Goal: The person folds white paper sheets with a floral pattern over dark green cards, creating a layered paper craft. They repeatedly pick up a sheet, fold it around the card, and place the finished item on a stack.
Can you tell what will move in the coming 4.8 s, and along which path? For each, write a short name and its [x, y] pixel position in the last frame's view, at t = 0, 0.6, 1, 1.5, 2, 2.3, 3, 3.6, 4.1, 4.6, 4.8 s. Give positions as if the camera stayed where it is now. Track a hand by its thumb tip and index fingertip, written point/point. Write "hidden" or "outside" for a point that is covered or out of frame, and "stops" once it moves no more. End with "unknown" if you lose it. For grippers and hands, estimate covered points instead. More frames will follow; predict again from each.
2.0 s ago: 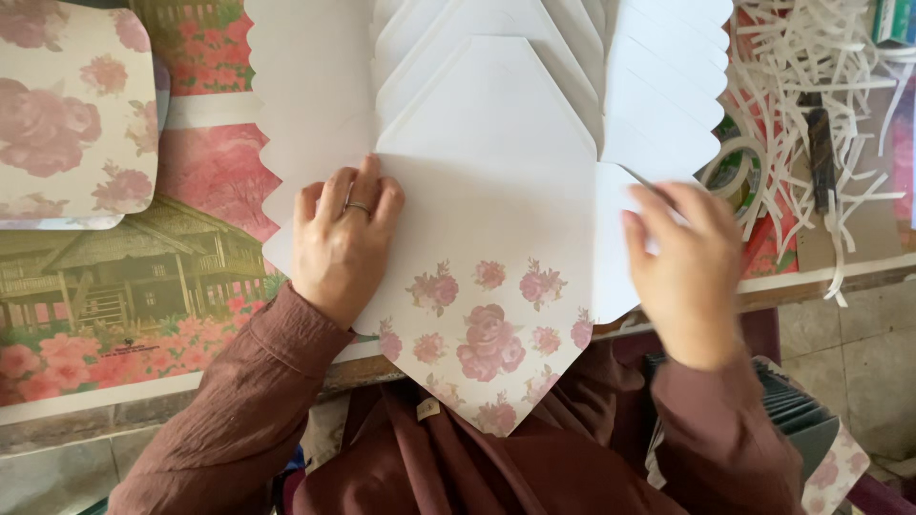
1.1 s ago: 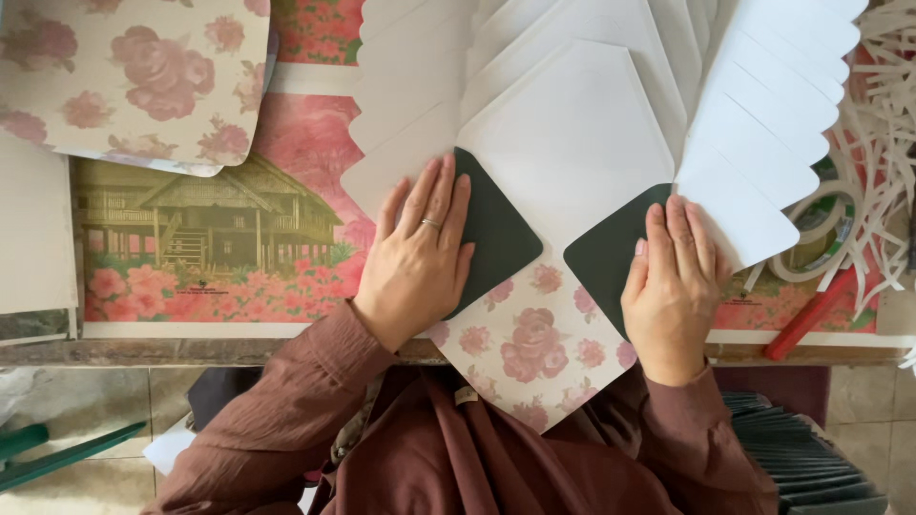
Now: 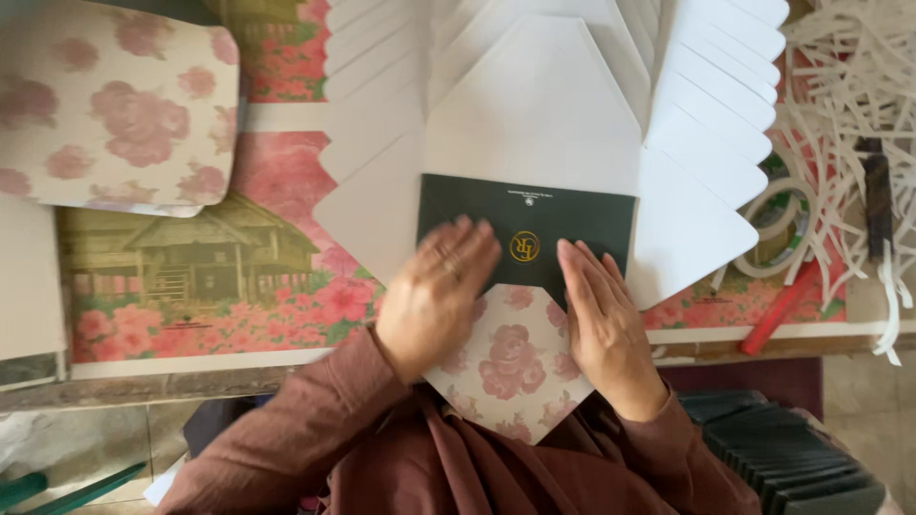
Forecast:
green envelope with floral lining: [518, 286] [352, 114] [83, 23] [186, 119] [227, 212] [231, 176] [257, 203] [231, 183] [217, 118] [213, 198] [211, 234]
stack of green floral envelopes: [122, 93] [122, 93] [122, 93] [141, 117] [211, 208] [217, 170] [249, 196] [257, 254] [251, 265] [220, 239] [220, 239]
left hand: [489, 296]/[501, 254] [195, 232]/[172, 192] outside [21, 109]/outside [81, 178]/[57, 100] [34, 91]/[30, 83] outside/[207, 34] [166, 88]/[119, 68] [169, 33]/[135, 9] unknown
right hand: [570, 297]/[555, 257] [610, 310]/[657, 271] [593, 303]/[607, 271] [585, 297]/[590, 266] [569, 299]/[561, 274] [541, 334]/[541, 289] [320, 348]/[300, 338] [320, 343]/[274, 319] [327, 344]/[294, 305] [321, 336]/[288, 297] [324, 342]/[300, 310]

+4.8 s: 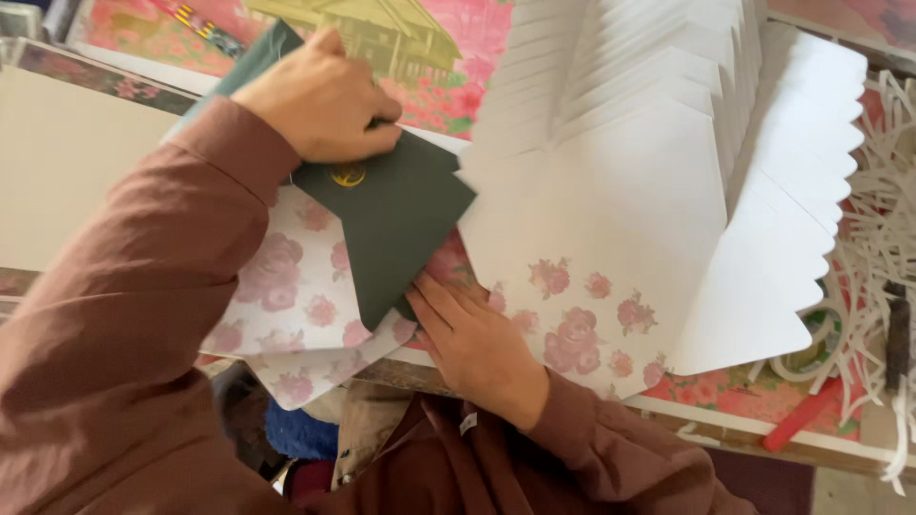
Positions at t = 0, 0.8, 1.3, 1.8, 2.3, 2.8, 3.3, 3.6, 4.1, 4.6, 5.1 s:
green envelope with floral lining: [315, 222] [288, 200] [269, 145] stops
green envelope with floral lining: [604, 257] [611, 251] [595, 291] [586, 322] [592, 312] [608, 305] [582, 318] [574, 317] [584, 327] [594, 333] [477, 184]
left hand: [394, 125]/[361, 128] [413, 320]/[425, 269] [488, 276]/[506, 255] [477, 280]/[499, 254] [484, 265]/[500, 255] [483, 264]/[491, 252] [507, 302]/[516, 251] [496, 286]/[510, 253] [502, 285]/[538, 252] [523, 330]/[558, 317] [337, 246]/[339, 207]
right hand: [421, 340]/[412, 306] [530, 331]/[533, 274] [569, 357]/[577, 311] [685, 309]/[689, 286] [710, 330]/[708, 311] [661, 329]/[674, 297] [653, 330]/[661, 300] [650, 321]/[662, 295] [649, 322]/[649, 283] [604, 368]/[587, 336] [692, 377]/[713, 350]

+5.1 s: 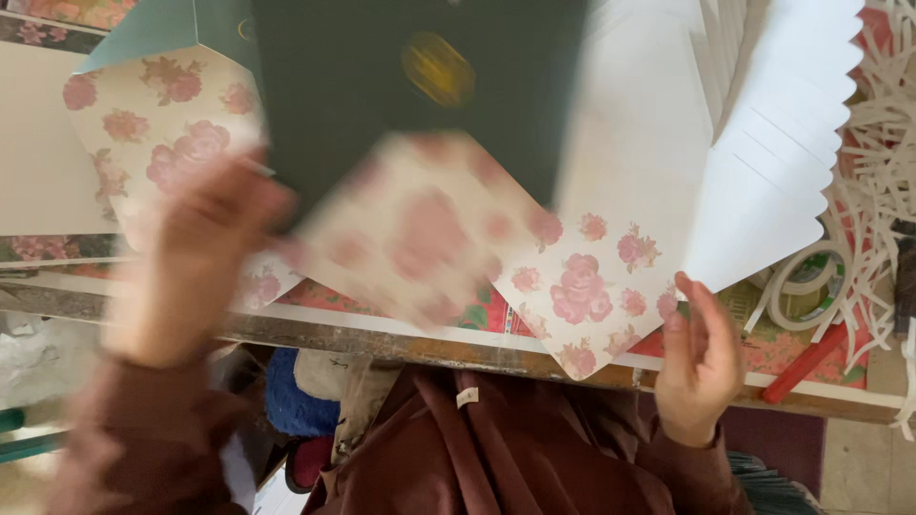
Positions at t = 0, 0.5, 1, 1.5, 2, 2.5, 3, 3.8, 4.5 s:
green envelope with floral lining: [426, 129] [231, 67] [287, 35] stops
green envelope with floral lining: [608, 193] [608, 193] [613, 208] [571, 278] [564, 276] [572, 275] [565, 275] [563, 292] [559, 292]
left hand: [286, 209]/[289, 168] [248, 188]/[215, 110] [363, 171]/[343, 90] [451, 244]/[471, 215] [454, 231]/[460, 236] [451, 236]/[461, 231] [474, 286]/[479, 229] [469, 263]/[497, 216] [517, 321]/[538, 283]
right hand: [674, 323]/[695, 293] [616, 256]/[616, 217] [592, 255]/[598, 208] [674, 254]/[678, 226] [678, 266]/[673, 247] [649, 282]/[654, 248] [643, 282]/[644, 258] [636, 278]/[636, 229] [606, 319]/[575, 286]

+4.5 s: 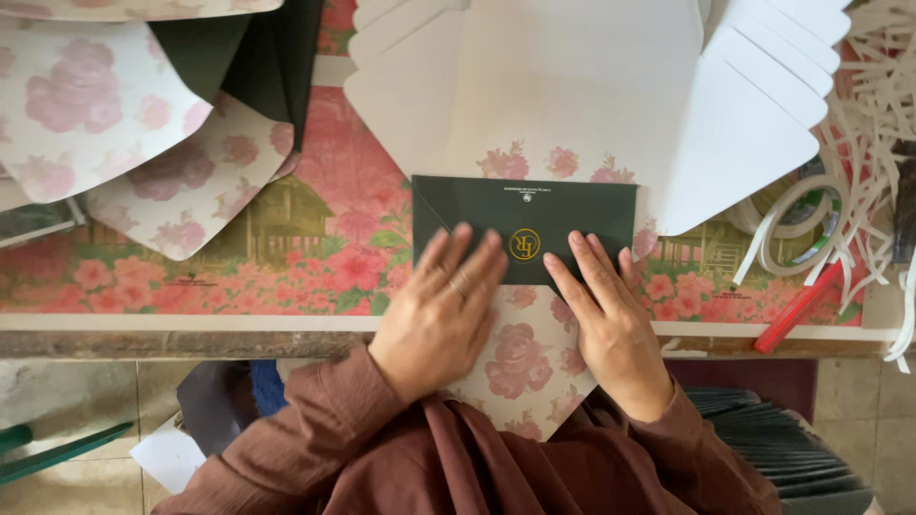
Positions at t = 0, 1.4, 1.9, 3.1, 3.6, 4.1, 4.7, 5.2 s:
green envelope with floral lining: [521, 283] [562, 279] [540, 286] [534, 280] [529, 281] [527, 290] outside outside
green envelope with floral lining: [572, 100] [572, 100] [572, 100] [572, 100] [572, 100] [572, 100] [584, 123] [535, 271]
left hand: [487, 308]/[505, 264] [526, 290]/[480, 189] [471, 291]/[464, 197] [469, 266]/[465, 215] [484, 297]/[496, 235] [441, 339]/[440, 307] outside [426, 243]/[436, 190]
right hand: [584, 294]/[547, 262] [613, 253]/[578, 205] [647, 235]/[624, 191] [550, 265]/[512, 227] [531, 277]/[508, 236] [578, 262]/[565, 232] [631, 296]/[611, 259] [591, 411]/[566, 369]

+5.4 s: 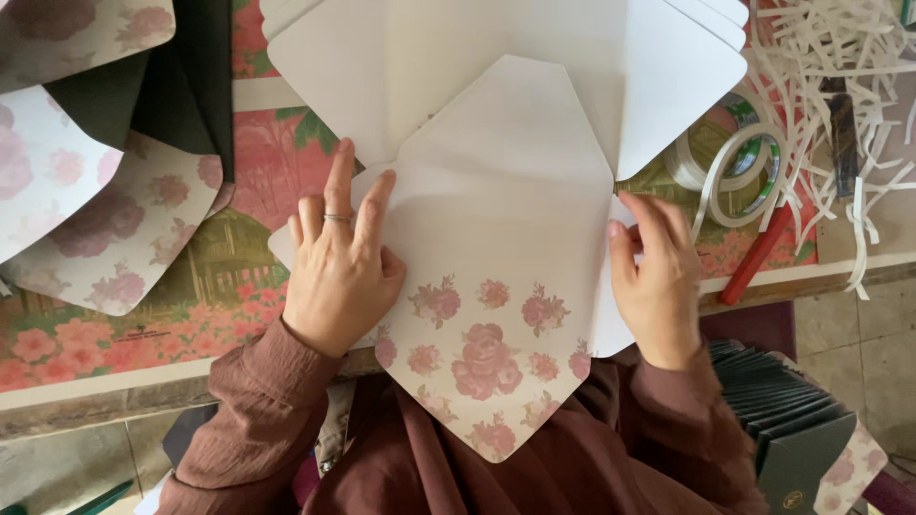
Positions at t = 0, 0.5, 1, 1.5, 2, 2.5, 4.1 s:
green envelope with floral lining: [501, 36] [501, 36] [501, 36] [501, 36] [501, 36] [501, 36] [498, 109]
left hand: [370, 262]/[386, 185] [379, 247]/[389, 185] [391, 242]/[397, 216] [384, 277]/[401, 229] [410, 265]/[401, 219] [392, 245]/[401, 182] unknown
right hand: [614, 236]/[616, 215] [626, 224]/[618, 205] [615, 264]/[635, 218] [582, 255]/[592, 211] [575, 255]/[584, 217] [577, 244]/[607, 170] [577, 253]/[556, 238]

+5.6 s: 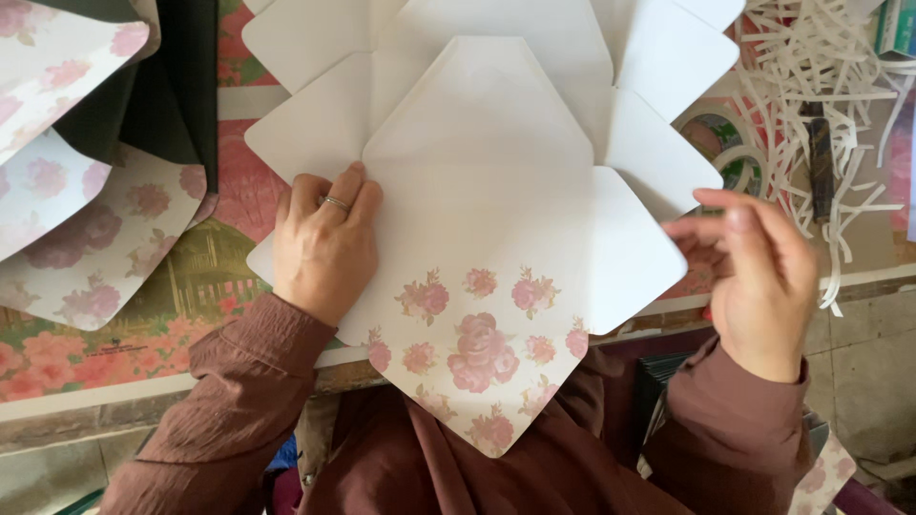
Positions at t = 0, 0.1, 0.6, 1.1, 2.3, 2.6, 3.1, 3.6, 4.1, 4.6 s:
green envelope with floral lining: [479, 250] [482, 250] [478, 247] [477, 252] [480, 274] [486, 281] outside [20, 35] stops
green envelope with floral lining: hidden hidden hidden hidden [482, 122] [482, 122] [492, 197] [471, 263] stops
left hand: [347, 212]/[366, 206] [350, 214]/[367, 208] [325, 251]/[356, 208] [396, 265]/[381, 204] [430, 289]/[460, 259] [381, 323]/[353, 237] outside [360, 269]/[380, 209] [341, 243]/[353, 230] [350, 239]/[358, 238]
right hand: [691, 223]/[682, 200] [642, 238]/[641, 202] [574, 235]/[574, 199] [563, 232]/[562, 204] [522, 285]/[499, 265] [547, 295]/[534, 279] [592, 326]/[545, 306] [594, 269]/[581, 232] [590, 206]/[581, 190] [590, 256]/[588, 211]

